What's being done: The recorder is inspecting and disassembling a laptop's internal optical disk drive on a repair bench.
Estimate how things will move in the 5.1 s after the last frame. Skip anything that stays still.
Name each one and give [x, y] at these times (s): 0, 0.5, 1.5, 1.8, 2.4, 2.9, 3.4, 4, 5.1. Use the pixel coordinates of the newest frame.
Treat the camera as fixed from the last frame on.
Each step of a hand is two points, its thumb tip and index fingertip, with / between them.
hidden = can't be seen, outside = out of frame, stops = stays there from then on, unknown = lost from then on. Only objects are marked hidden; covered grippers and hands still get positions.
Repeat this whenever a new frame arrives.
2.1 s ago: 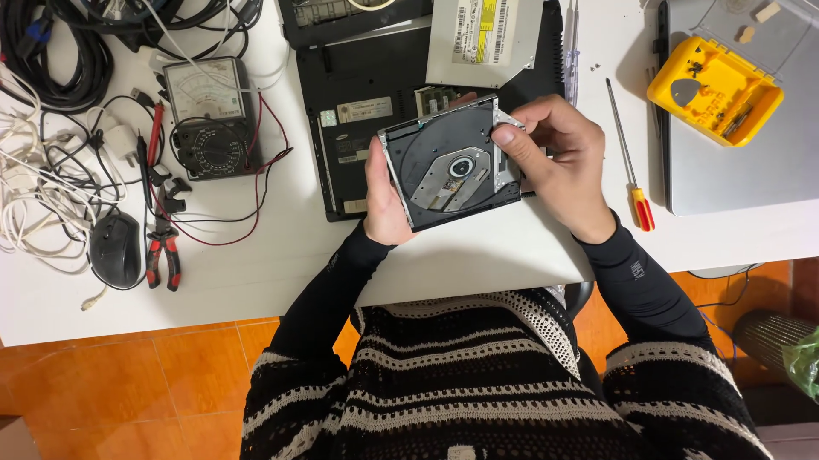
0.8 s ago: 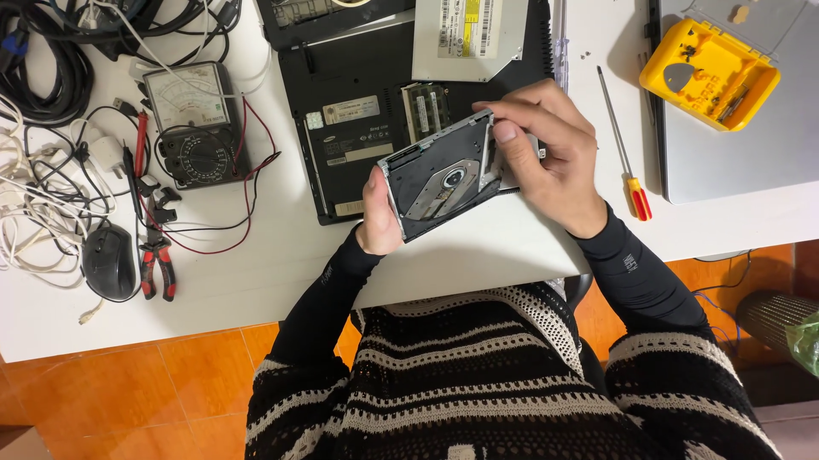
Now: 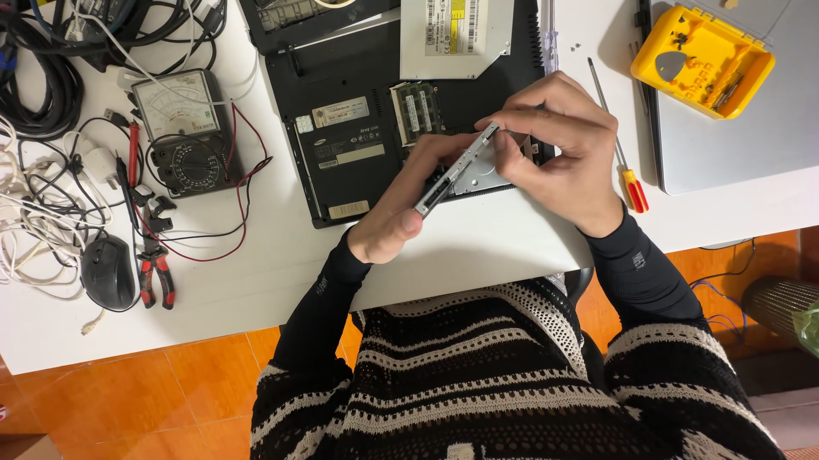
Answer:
black and silver optical disk drive: [457, 170] [436, 186] [435, 190] [430, 184] [411, 160] [414, 167] [443, 141] [460, 132] [475, 151]
left hand: [408, 218]/[470, 139] [359, 158]/[447, 147] [377, 153]/[449, 144] [358, 141]/[437, 134] [338, 183]/[405, 151] [340, 198]/[415, 133] [383, 204]/[419, 129] [396, 178]/[433, 151] [400, 162]/[429, 165]
right hand: [502, 137]/[491, 122] [485, 139]/[494, 121] [450, 176]/[484, 120] [458, 165]/[487, 115] [411, 247]/[410, 216] [412, 256]/[418, 217] [420, 234]/[435, 192] [426, 225]/[446, 192] [535, 119]/[536, 161]

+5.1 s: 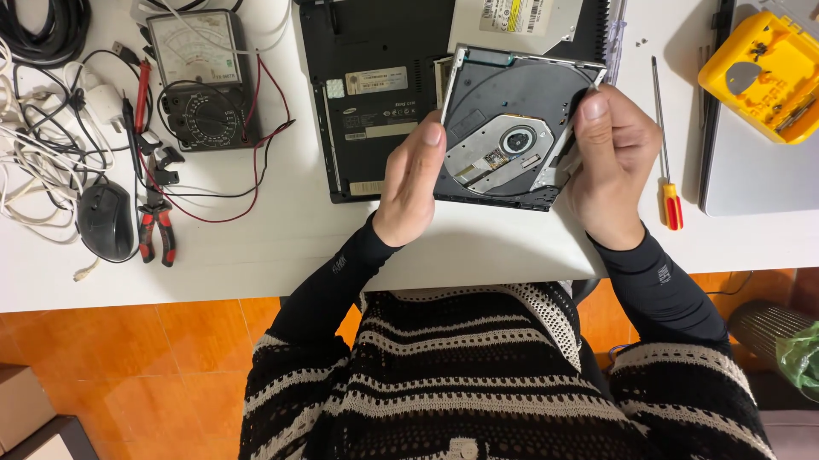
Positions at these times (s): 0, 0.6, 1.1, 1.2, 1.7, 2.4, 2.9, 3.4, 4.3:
black and silver optical disk drive: [516, 129] [507, 131] [495, 138] [495, 139] [490, 139] [478, 141] [486, 115] [483, 127] [481, 54]
screwdriver with yellow and red handle: [664, 152] [664, 152] [664, 152] [664, 152] [664, 152] [664, 152] [664, 152] [664, 152] [691, 131]
left hand: [432, 130]/[460, 136] [427, 122]/[462, 123] [427, 105]/[444, 106] [427, 104]/[444, 102] [422, 105]/[433, 113] [394, 111]/[403, 130] [448, 132]/[441, 68] [459, 146]/[459, 95] [396, 109]/[410, 68]
right hand: [593, 102]/[579, 148] [586, 103]/[572, 150] [573, 101]/[564, 145] [571, 101]/[563, 143] [570, 104]/[548, 141] [546, 133]/[527, 106] [549, 114]/[532, 98] [549, 118]/[533, 95] [683, 193]/[706, 183]

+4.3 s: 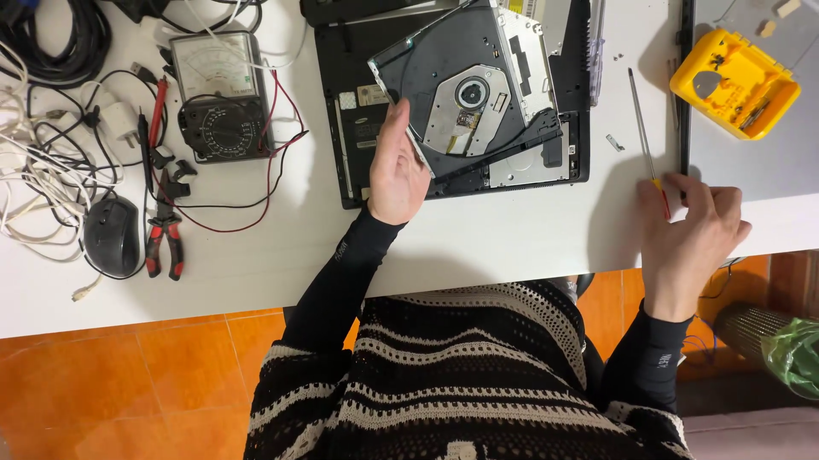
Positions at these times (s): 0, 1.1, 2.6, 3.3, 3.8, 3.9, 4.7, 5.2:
black and silver optical disk drive: [467, 89] [384, 77] [390, 93] [447, 99] [460, 117] [463, 119] [473, 131] [476, 135]
screwdriver with yellow and red handle: [646, 152] [558, 96] [536, 110] [591, 67] [540, 76] [544, 89] [554, 96] [572, 112]
left hand: [395, 137]/[406, 102] [400, 99]/[382, 71] [398, 98]/[379, 82] [454, 115]/[450, 117] [464, 129]/[463, 118] [466, 130]/[466, 121] [473, 142]/[475, 126] [478, 145]/[477, 133]
right hand: [646, 204]/[664, 194] [619, 130]/[611, 111] [583, 113]/[573, 113] [607, 53]/outside [575, 79]/[588, 35] [561, 93]/[592, 52] [643, 102]/[645, 79] [616, 159]/[649, 124]

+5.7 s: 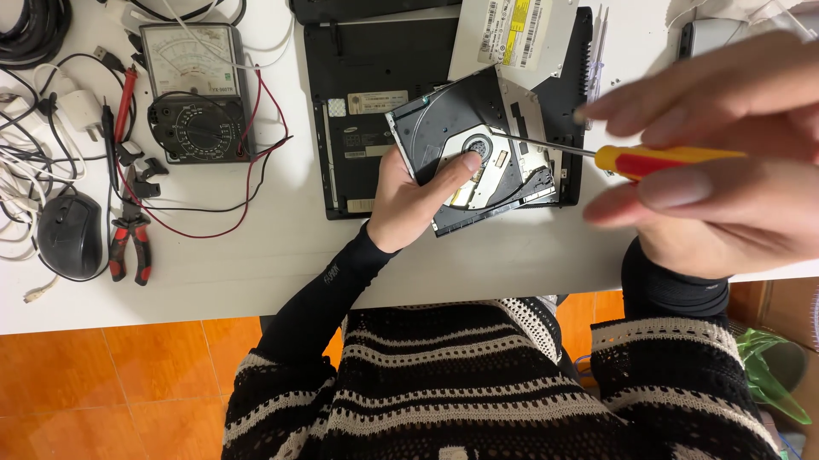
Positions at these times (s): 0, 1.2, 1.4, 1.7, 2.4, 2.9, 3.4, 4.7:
black and silver optical disk drive: [470, 148] [435, 113] [449, 117] [445, 114] [447, 115] stops
screwdriver with yellow and red handle: [586, 153] [634, 152] [603, 175] [600, 174] [606, 181] stops
left hand: [475, 159]/[472, 152] [448, 139]/[439, 122] [454, 133]/[440, 95] [453, 132]/[440, 99] [448, 134]/[451, 124] [447, 136]/[453, 119] [448, 135]/[453, 115] [457, 138]/[444, 102]
right hand: [609, 191]/[644, 171] [749, 205]/[746, 178] [666, 214]/[659, 182] [670, 212]/[627, 224] [667, 226]/[652, 208] [666, 231]/[647, 211] [666, 228]/[649, 212] [673, 237]/[663, 207]

